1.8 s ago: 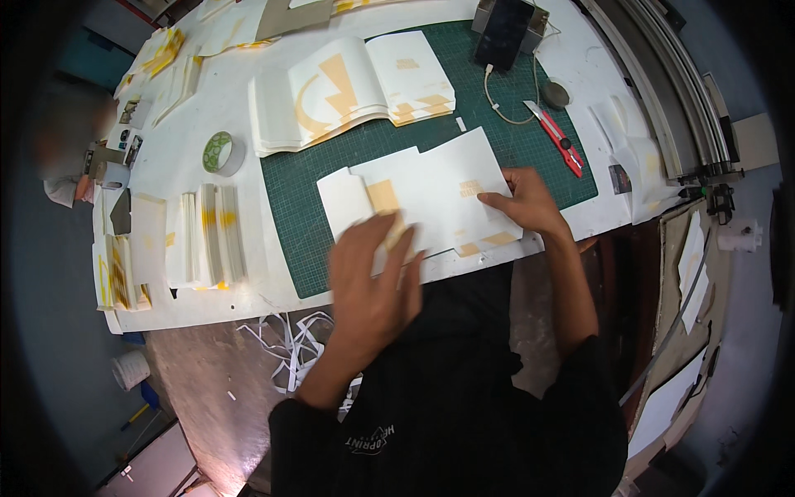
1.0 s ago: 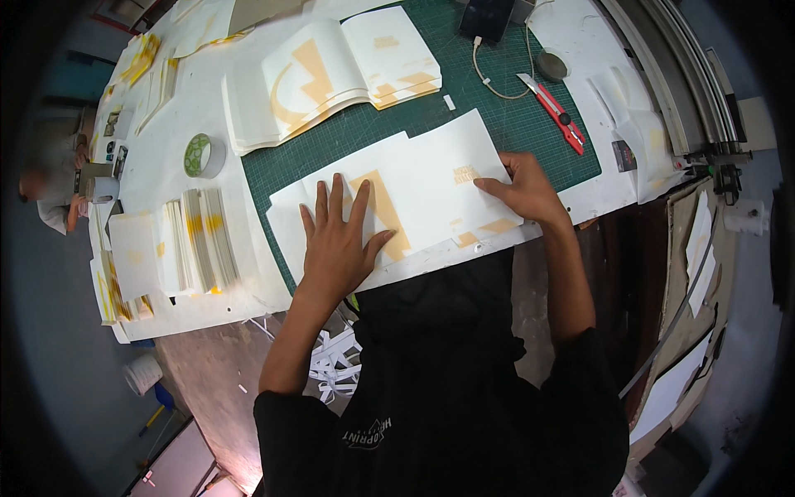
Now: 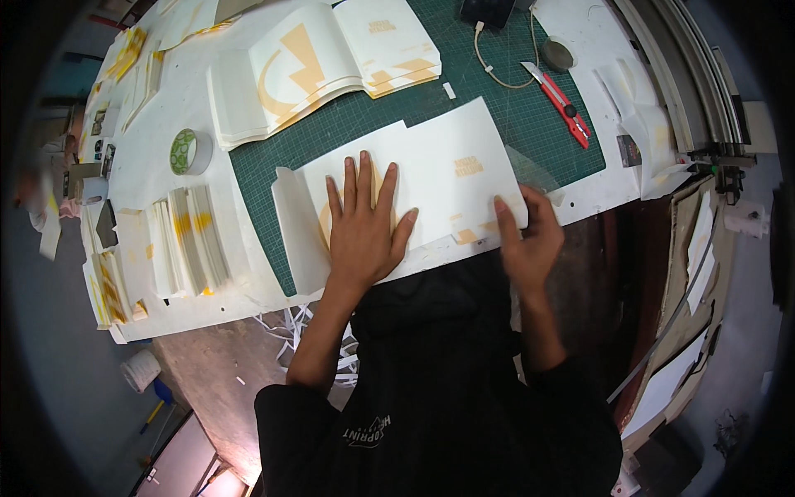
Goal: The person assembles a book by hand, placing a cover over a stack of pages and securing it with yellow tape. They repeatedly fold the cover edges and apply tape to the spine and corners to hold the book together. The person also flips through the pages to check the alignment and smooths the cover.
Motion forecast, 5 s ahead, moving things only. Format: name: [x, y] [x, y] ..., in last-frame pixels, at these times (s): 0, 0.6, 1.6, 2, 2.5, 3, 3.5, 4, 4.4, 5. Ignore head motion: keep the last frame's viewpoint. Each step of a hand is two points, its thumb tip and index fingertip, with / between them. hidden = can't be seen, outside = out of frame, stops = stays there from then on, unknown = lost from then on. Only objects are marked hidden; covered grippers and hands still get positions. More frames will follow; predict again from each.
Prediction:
white sheet with yellow print: [400, 196] [353, 205] [367, 205] [366, 205] [366, 207] [354, 207] [357, 206] stops
clear plastic scraper: [532, 171] [532, 171] [532, 171] [532, 171] [532, 171] [532, 171] [532, 171] [532, 171] [532, 171] [459, 214]
left hand: [411, 211]/[389, 164] [375, 205]/[372, 189] [372, 224]/[367, 207] [378, 228]/[369, 208] [378, 228]/[368, 208] [385, 238]/[374, 206] [384, 235]/[374, 202] [387, 237]/[364, 174] [384, 238]/[378, 188] [380, 237]/[375, 188]
right hand: [498, 202]/[510, 186] [427, 245]/[420, 223] [437, 226]/[429, 203] [437, 229]/[428, 203] [441, 231]/[429, 203] [448, 233]/[432, 200] [452, 224]/[436, 194] [413, 153]/[419, 114] [441, 127]/[454, 101] [463, 226]/[469, 207]

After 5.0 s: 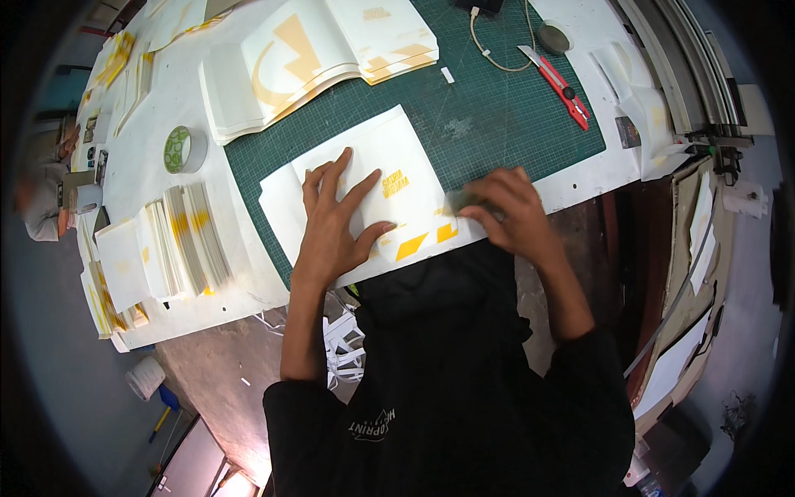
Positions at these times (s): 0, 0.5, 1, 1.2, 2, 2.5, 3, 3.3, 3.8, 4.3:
white sheet with yellow print: [363, 194] [364, 199] [364, 195] [362, 197] [354, 199] [383, 192] [393, 182] [370, 199] [291, 8] [319, 38]
clear plastic scraper: [465, 199] [396, 101] [423, 172] [460, 234] [492, 98] stops
left hand: [383, 227]/[375, 177] [389, 230]/[378, 179] [386, 228]/[379, 178] [385, 227]/[377, 178] [356, 196]/[349, 161] [364, 194]/[336, 156] [403, 204]/[354, 150] [403, 226]/[368, 189] [227, 94]/[210, 52] [343, 57]/[317, 24]
right hand: [467, 212]/[472, 193] [402, 110]/[404, 94] [448, 172]/[437, 171] [478, 232]/[466, 231] [424, 241]/[414, 206] [475, 200]/[478, 190] [490, 196]/[496, 195] [448, 291]/[473, 284] [441, 7]/outside [484, 3]/outside

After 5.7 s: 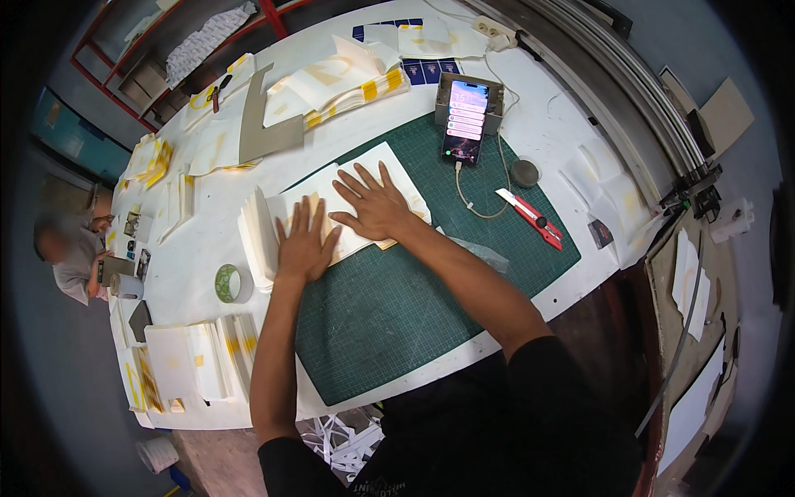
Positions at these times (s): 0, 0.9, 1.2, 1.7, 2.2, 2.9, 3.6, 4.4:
left hand: [338, 230]/[321, 201] [314, 238]/[274, 212] [312, 239]/[270, 216] unknown
right hand: [334, 218]/[337, 182] [324, 224]/[343, 173] [323, 228]/[342, 173] [322, 235]/[341, 175] [325, 232]/[341, 173] [321, 216]/[335, 169] [319, 204]/[331, 162] [361, 153]/[381, 135]

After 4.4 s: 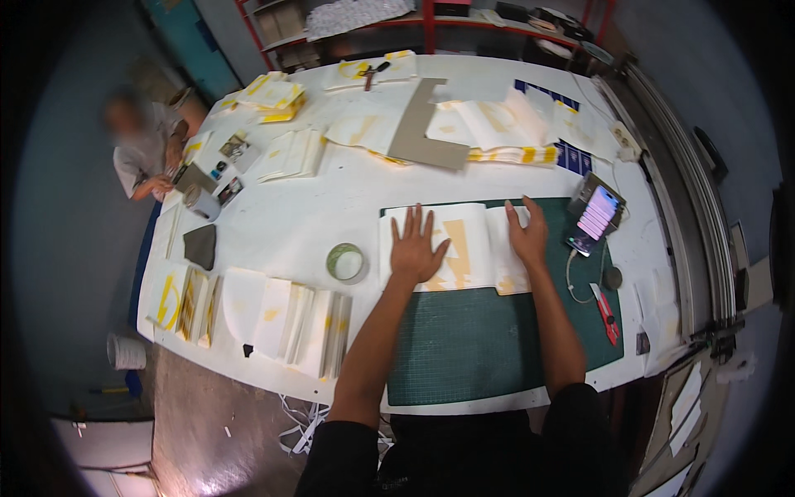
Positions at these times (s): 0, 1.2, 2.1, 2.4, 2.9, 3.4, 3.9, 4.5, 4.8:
stack of white and yellow printed sheets: [462, 248] [467, 268] [476, 328] [478, 340] [473, 322] [464, 333] [468, 341] stops
left hand: [448, 242]/[428, 210] [442, 309]/[435, 267] [409, 353]/[401, 320] [411, 367]/[390, 319] [425, 343]/[416, 329] [406, 362]/[395, 351] [398, 369]/[376, 354] [411, 380]/[357, 318] [492, 378]/[493, 321]
right hand: [507, 207]/[524, 198] [520, 285]/[516, 278] [563, 344]/[557, 318] [553, 347]/[563, 322] [529, 350]/[534, 333] [527, 344]/[534, 330] [534, 349]/[544, 332] [527, 346]/[541, 314] [526, 351]/[538, 317]

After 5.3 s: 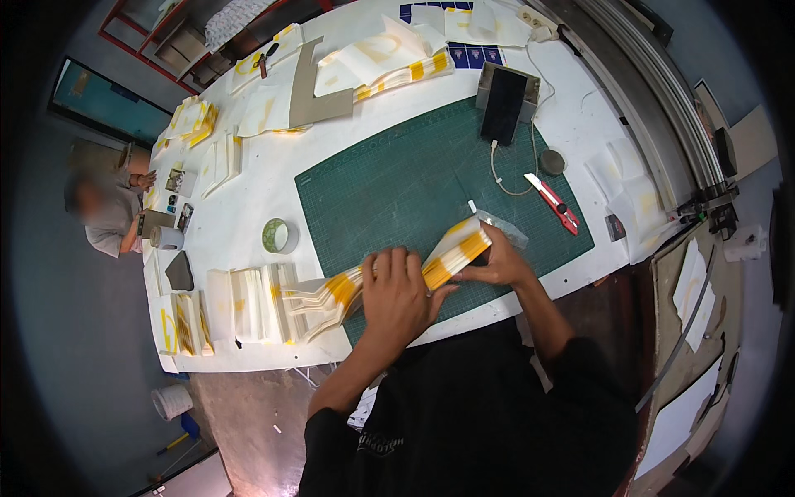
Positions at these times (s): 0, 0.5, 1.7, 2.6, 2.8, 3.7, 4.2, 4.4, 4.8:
left hand: [450, 285]/[416, 257] [448, 287]/[411, 267] [435, 286]/[408, 276] [433, 292]/[410, 278] [418, 295]/[411, 287] [375, 289]/[377, 283] [339, 301]/[329, 296] [357, 305]/[342, 292] [409, 485]/[469, 473]
right hand: [456, 277]/[457, 241] [460, 276]/[464, 247] [450, 275]/[454, 251] [467, 268]/[481, 212] [464, 283]/[469, 230] [461, 278]/[457, 265] [467, 259]/[467, 245] [468, 258]/[468, 246] [472, 266]/[472, 251]

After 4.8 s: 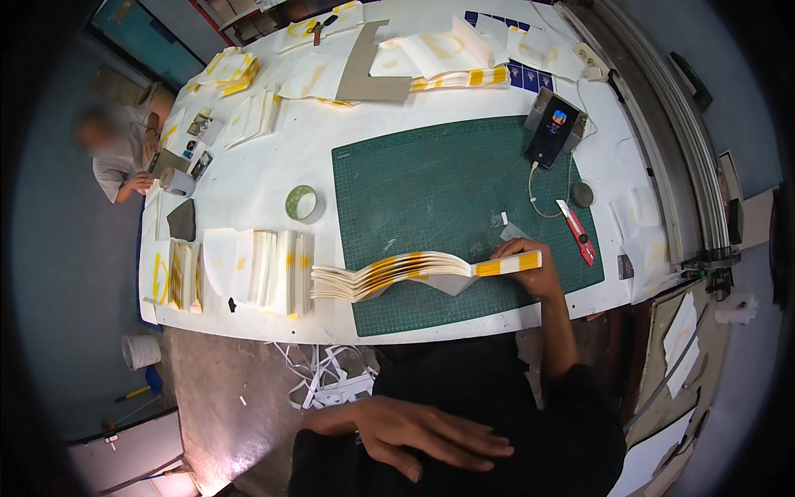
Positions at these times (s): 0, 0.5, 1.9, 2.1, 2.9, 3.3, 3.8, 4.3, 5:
stack of white and yellow printed sheets: [422, 270] [426, 271] [422, 272] [421, 272] [429, 271] [441, 259] [437, 266] [429, 272] [430, 271]
left hand: [426, 481]/[487, 471] [390, 448]/[432, 450] [407, 473]/[442, 464] [415, 488]/[455, 472] [362, 291]/[358, 268] [365, 277]/[357, 264] [395, 282]/[390, 240] [463, 289]/[461, 262] [449, 297]/[452, 283]
right hand: [496, 274]/[500, 260] [499, 274]/[504, 264] [505, 279]/[506, 266] [504, 278]/[506, 265] [504, 276]/[505, 263] [507, 266]/[509, 251] [512, 268]/[511, 252] [507, 268]/[505, 240] [506, 272]/[515, 228]

